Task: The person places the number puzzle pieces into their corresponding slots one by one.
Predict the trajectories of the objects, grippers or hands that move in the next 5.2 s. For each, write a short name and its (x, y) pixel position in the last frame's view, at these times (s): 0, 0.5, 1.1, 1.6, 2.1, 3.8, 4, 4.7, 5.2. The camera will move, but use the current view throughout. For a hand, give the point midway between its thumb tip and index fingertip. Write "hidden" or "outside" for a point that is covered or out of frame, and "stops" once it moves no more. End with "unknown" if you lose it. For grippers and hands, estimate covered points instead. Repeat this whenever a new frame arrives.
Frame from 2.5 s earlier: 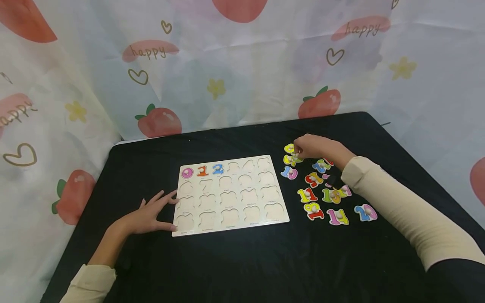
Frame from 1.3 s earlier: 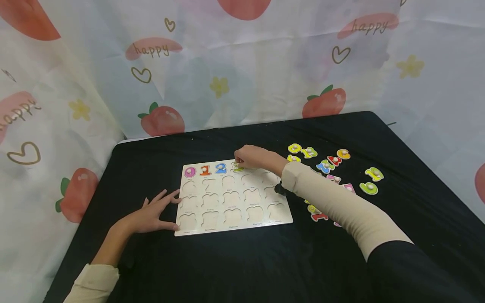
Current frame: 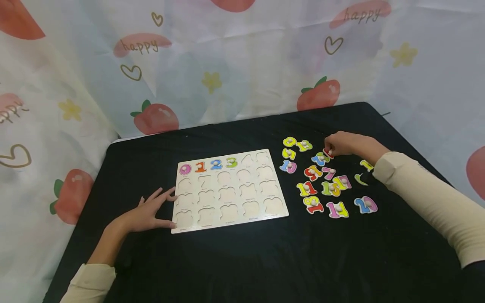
red number 4 puzzle piece: hidden (301, 147) (262, 158) (249, 161) stops
yellow number 5 puzzle piece: (289, 154) (289, 154) (289, 154) (289, 154) (289, 154) (289, 154) (289, 154) (286, 154) (270, 156)

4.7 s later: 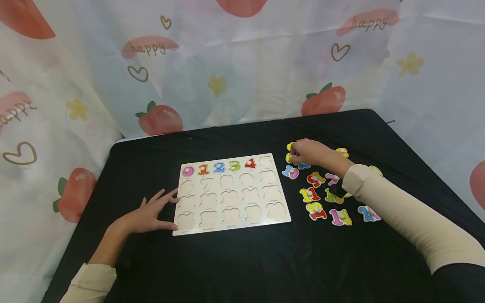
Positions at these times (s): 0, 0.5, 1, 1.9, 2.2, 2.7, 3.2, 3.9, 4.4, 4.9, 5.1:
yellow number 5 puzzle piece: (290, 158) (274, 160) (265, 163) stops
orange number 6 puzzle piece: (342, 152) (342, 152) (342, 152) (340, 153) (338, 153) (295, 152) (244, 170) (195, 188) (185, 186) stops
right hand: (300, 159) (283, 158) (271, 161) (346, 152) (346, 151) (303, 150) (252, 170) (205, 187) (193, 184) stops

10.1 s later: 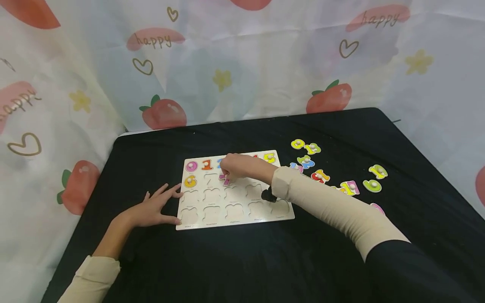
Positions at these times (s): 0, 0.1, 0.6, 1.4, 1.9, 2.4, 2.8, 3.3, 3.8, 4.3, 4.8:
pink number 7 puzzle piece: (225, 178) (222, 178) (210, 179) stops
yellow number 8 puzzle piece: (298, 144) (298, 144) (298, 144) (298, 144) (296, 144) (294, 144) (267, 154) (235, 176) (229, 177) stops
right hand: (237, 177) (233, 177) (223, 176) (234, 168) (295, 144) (304, 142) (277, 152) (244, 173) (238, 174) stops

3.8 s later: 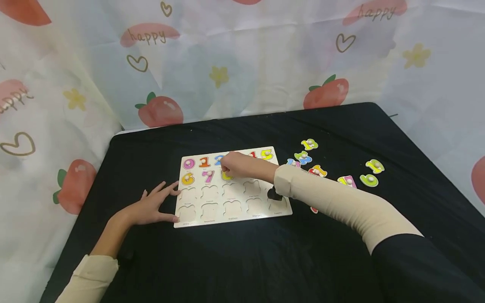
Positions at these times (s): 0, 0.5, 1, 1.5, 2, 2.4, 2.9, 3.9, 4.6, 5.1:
green number 9 puzzle piece: (369, 180) (369, 180) (369, 180) (369, 180) (369, 180) (369, 180) (366, 177) (361, 170) (291, 158) (259, 171)
right hand: (236, 171) (235, 172) (235, 173) (245, 169) (268, 163) (292, 153) (322, 153) (368, 170) (301, 157) (266, 170)

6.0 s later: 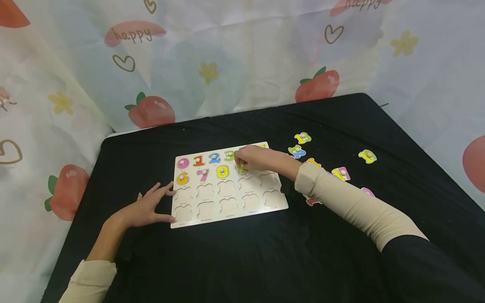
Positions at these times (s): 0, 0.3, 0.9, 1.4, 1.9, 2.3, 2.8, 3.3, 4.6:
blue and pink number 10 puzzle piece: (287, 158) (287, 158) (287, 158) (287, 158) (287, 158) (284, 158) (264, 164) stops
right hand: (249, 166) (248, 167) (249, 170) (248, 167) (288, 150) (294, 159) (273, 165) (282, 156) (319, 138)

